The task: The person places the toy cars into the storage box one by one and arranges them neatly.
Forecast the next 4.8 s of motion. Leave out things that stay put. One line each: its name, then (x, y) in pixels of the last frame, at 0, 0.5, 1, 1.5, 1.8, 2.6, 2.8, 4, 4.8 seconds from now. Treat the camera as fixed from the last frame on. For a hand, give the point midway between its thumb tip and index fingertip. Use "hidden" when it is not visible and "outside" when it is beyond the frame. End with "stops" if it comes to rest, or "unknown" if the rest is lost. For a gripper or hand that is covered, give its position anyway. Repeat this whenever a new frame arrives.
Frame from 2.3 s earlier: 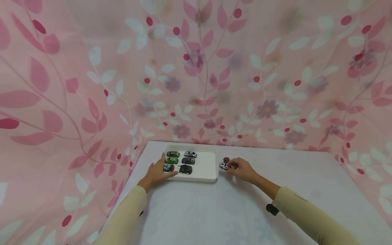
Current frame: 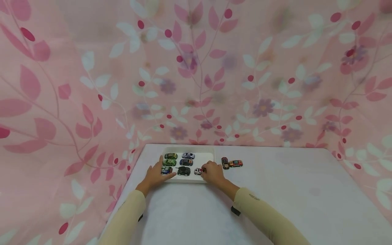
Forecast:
right hand: (200, 173) (200, 170) (219, 162) (243, 162) (247, 162) (247, 165) (248, 165) (245, 161) (236, 167)

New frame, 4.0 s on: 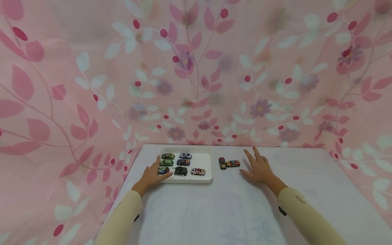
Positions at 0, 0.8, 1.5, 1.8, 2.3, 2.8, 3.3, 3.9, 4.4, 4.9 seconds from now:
orange toy car: (233, 163) (233, 164) (232, 164) (232, 164) (232, 165) (238, 160) (229, 156) (212, 154) (205, 156) (200, 159)
right hand: (242, 161) (233, 167) (232, 166) (231, 167) (232, 169) (238, 164) (229, 159) (212, 157) (204, 158) (199, 162)

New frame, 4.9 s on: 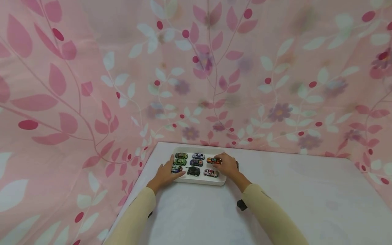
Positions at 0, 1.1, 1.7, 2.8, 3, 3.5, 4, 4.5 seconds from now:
right hand: (212, 163) (210, 164) (211, 164) (215, 153) (227, 148) (244, 151) (249, 154) (248, 155)

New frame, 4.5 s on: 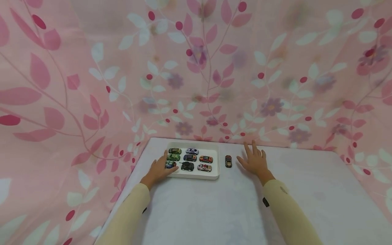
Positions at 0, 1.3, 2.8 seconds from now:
dark red and black toy car: (228, 161) (229, 157) (207, 150)
right hand: (241, 150) (228, 159) (204, 152)

